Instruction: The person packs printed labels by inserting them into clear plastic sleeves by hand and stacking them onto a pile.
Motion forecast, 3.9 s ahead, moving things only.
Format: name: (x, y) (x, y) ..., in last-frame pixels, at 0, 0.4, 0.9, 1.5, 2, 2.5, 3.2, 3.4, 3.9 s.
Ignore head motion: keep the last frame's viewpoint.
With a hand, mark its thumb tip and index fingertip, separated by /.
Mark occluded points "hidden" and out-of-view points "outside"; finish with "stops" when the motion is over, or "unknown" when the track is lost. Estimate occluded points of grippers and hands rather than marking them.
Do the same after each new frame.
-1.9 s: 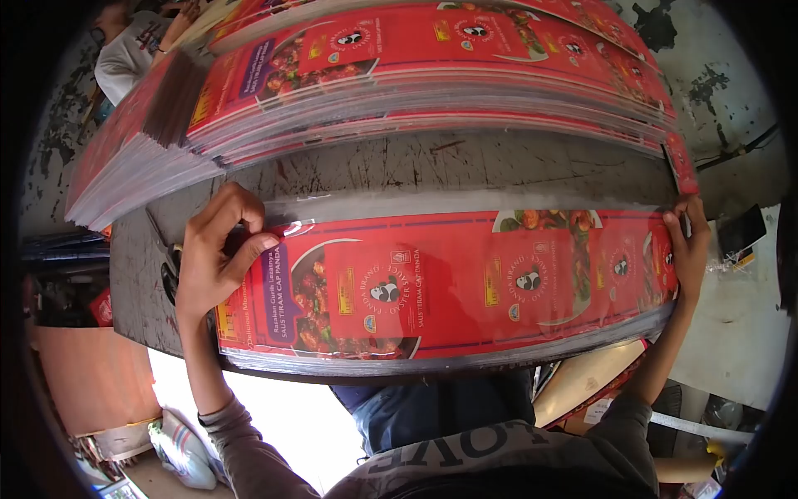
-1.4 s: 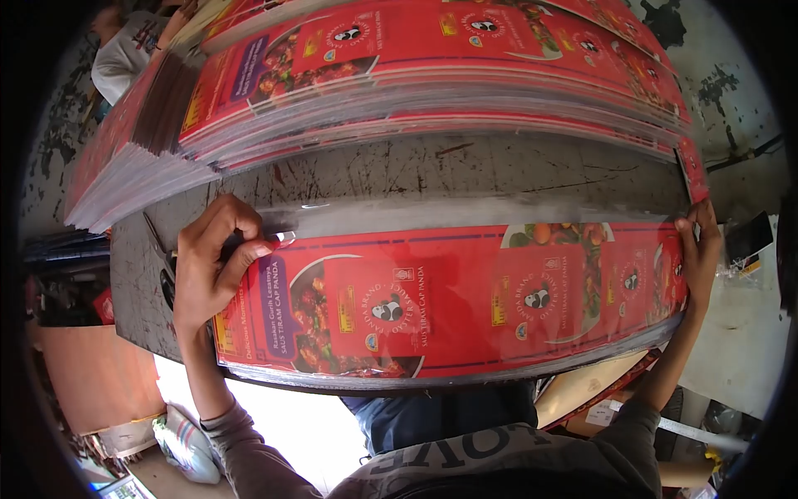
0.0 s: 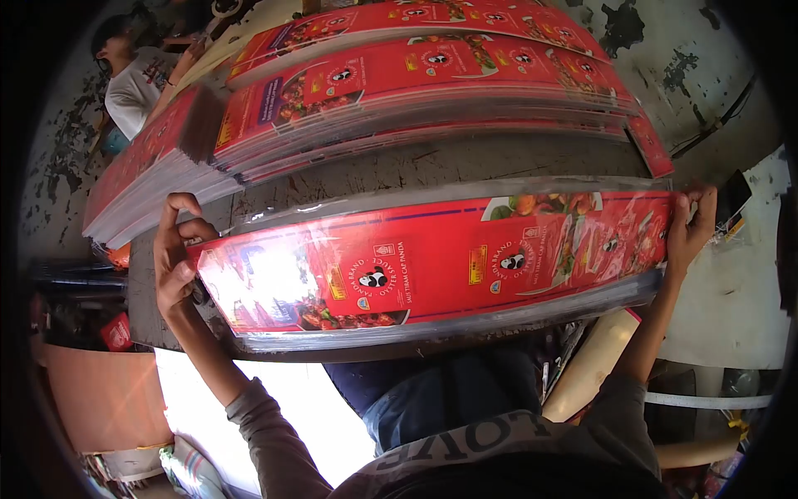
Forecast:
red printed label in clear sleeve: (449, 259) (448, 293) (469, 333) (430, 153) (435, 159) (436, 164) (451, 166) stops
left hand: (194, 264)/(203, 226) (113, 287)/(208, 284) (140, 272)/(228, 273) (152, 174)/(195, 146) (193, 173)/(226, 148) (208, 162)/(235, 151) (235, 169)/(219, 160) (231, 171)/(210, 173) (228, 177)/(210, 175)
right hand: (680, 188)/(685, 199) (708, 242)/(705, 232) (722, 308)/(714, 293) (684, 98)/(697, 123) (678, 107)/(681, 129) (665, 112)/(664, 121) (665, 131)/(664, 126) (675, 133)/(679, 131) (670, 133)/(671, 123)

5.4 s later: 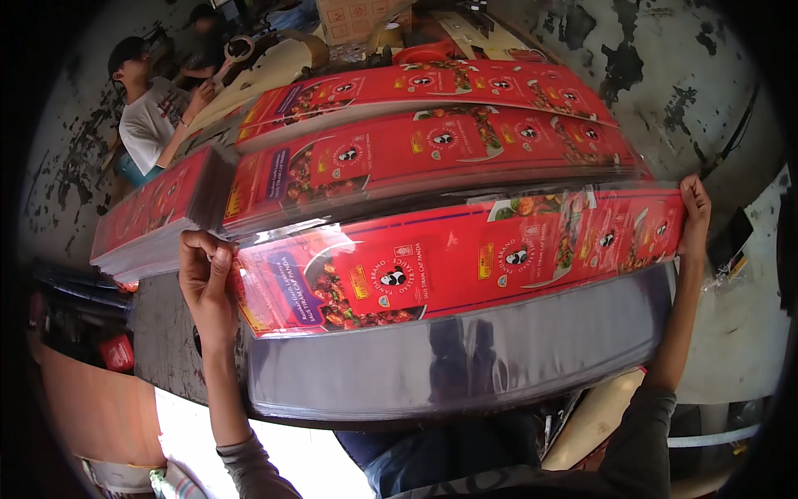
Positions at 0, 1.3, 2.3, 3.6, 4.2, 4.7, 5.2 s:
red printed label in clear sleeve: (461, 259) (438, 278) (436, 279) (391, 138) (296, 88) (281, 109) (274, 114)
left hand: (221, 249)/(213, 257) (223, 259)/(187, 222) (220, 262)/(184, 219) (142, 260)/(139, 244) (216, 256)/(209, 246) (220, 258)/(215, 246) (225, 260)/(221, 247)
right hand: (682, 181)/(683, 190) (680, 185)/(678, 175) (680, 183)/(679, 178) (676, 137)/(665, 125) (448, 53)/(449, 54) (394, 33)/(410, 38) (384, 22)/(403, 26)

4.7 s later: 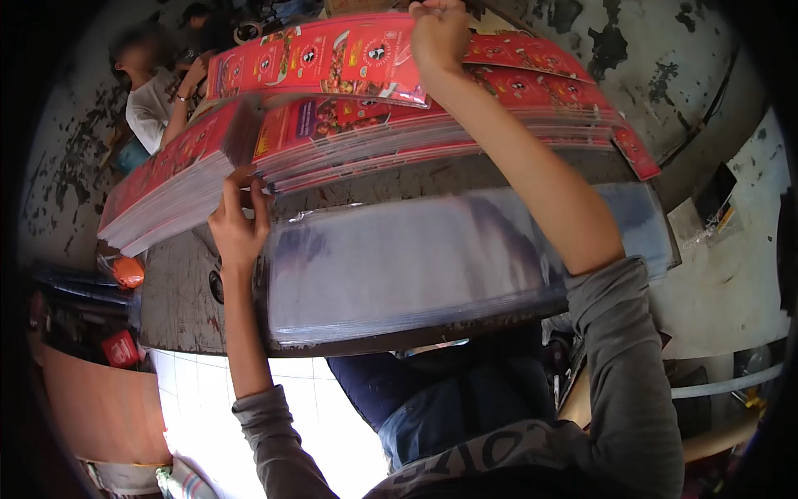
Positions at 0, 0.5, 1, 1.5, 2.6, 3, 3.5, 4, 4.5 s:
red printed label in clear sleeve: (318, 59) (315, 60) (223, 48) hidden hidden hidden hidden hidden hidden
red printed label: (409, 114) (409, 114) (409, 114) (410, 99) (470, 191) (475, 196) (431, 185) stops
left hand: (253, 184)/(251, 170) (257, 186)/(256, 171) (267, 189)/(271, 184) (284, 200)/(291, 191) (260, 169)/(280, 168) (223, 175)/(280, 178) (202, 182)/(212, 180) stops
right hand: (411, 5)/(422, 9) outside (361, 32)/(379, 36) (472, 65)/(464, 43) (543, 178)/(534, 134) (551, 172)/(550, 129) (615, 118)/(612, 124) (647, 116)/(624, 125) (647, 116)/(621, 124)

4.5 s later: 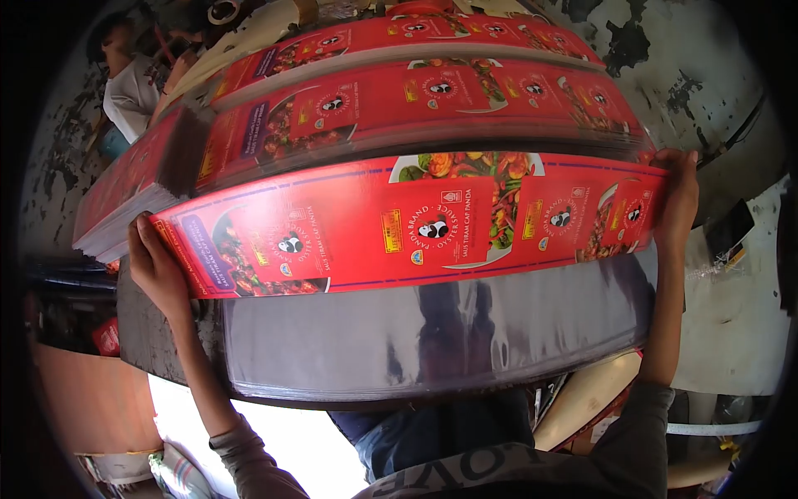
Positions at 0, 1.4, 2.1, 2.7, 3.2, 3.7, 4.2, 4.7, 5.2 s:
red printed label: (401, 227) (286, 164) (212, 223) (223, 255) (279, 236) (441, 217) (446, 221) (449, 214) (449, 213)
clear plastic sleeve: (449, 332) (449, 332) (449, 332) (452, 354) (456, 344) (433, 326) (432, 326) (403, 332) (384, 336)
left hand: (141, 221)/(150, 215) (299, 311)/(287, 277) (303, 313)/(288, 270) (292, 334)/(282, 344) (289, 333)/(269, 343) (242, 327)/(231, 297) (229, 311)/(225, 288) (228, 301)/(214, 260) (228, 301)/(216, 260)
right hand: (689, 155)/(656, 155) (388, 123)/(447, 75) (269, 163)/(324, 127) (263, 193)/(299, 131) (353, 194)/(402, 149) (540, 202)/(567, 173) (545, 205)/(579, 183) (540, 198)/(569, 175) (540, 193)/(557, 166)

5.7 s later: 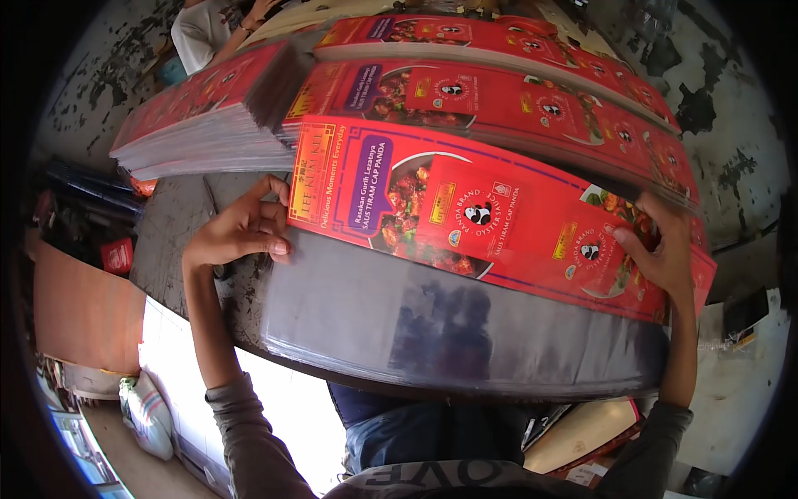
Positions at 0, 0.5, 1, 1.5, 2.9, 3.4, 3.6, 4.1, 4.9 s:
red printed label: (534, 228) (533, 235) (516, 258) (515, 263) stops
clear plastic sleeve: (464, 324) (464, 325) (481, 325) (491, 326) (501, 327) (497, 327) (497, 328) (503, 331) (491, 328)
left hand: (289, 248)/(287, 203) (289, 244)/(292, 199) (289, 246)/(296, 189) (291, 246)/(300, 170) (290, 247)/(297, 174) (294, 246)/(298, 174) (294, 247)/(298, 172) (297, 245)/(304, 178) (337, 231)/(330, 180)
right hand: (617, 234)/(639, 217) (617, 239)/(638, 225) (595, 252)/(614, 234) (592, 255)/(608, 237) (589, 273)/(609, 243) (590, 270)/(606, 240) (589, 269)/(606, 239) (588, 272)/(606, 241) (687, 291)/(698, 260)

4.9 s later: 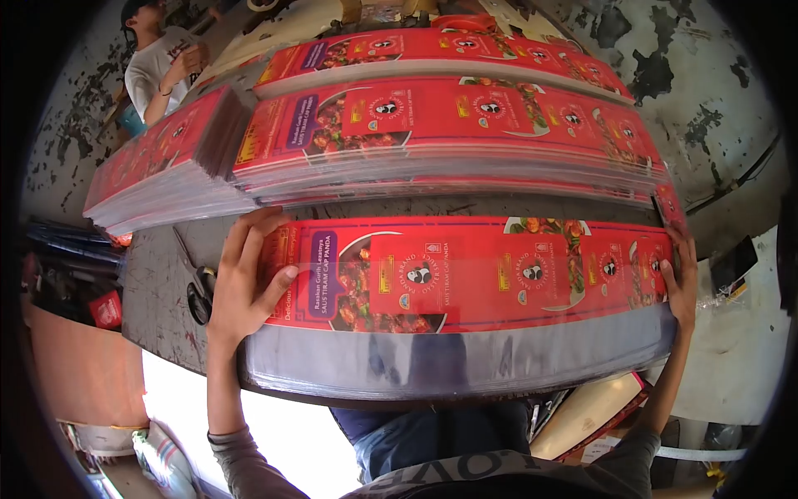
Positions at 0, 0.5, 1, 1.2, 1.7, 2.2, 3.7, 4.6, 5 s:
red printed label: (474, 274) (476, 273) (477, 286) (477, 291) (478, 301) (476, 316) stops
clear plastic sleeve: (464, 332) (473, 321) (474, 317) (473, 318) (474, 317) (474, 322) stops
left hand: (296, 268)/(281, 221) (283, 259)/(276, 226) (279, 256)/(274, 232) (279, 256)/(275, 234) (275, 256)/(274, 242) (269, 258)/(265, 260) (298, 283)/(284, 262) (292, 284)/(277, 268) (291, 281)/(276, 268)
right hand: (662, 261)/(670, 227) (657, 251)/(664, 226) (654, 248)/(666, 232) (656, 249)/(668, 236) (661, 247)/(670, 244) (661, 247)/(670, 250) stops

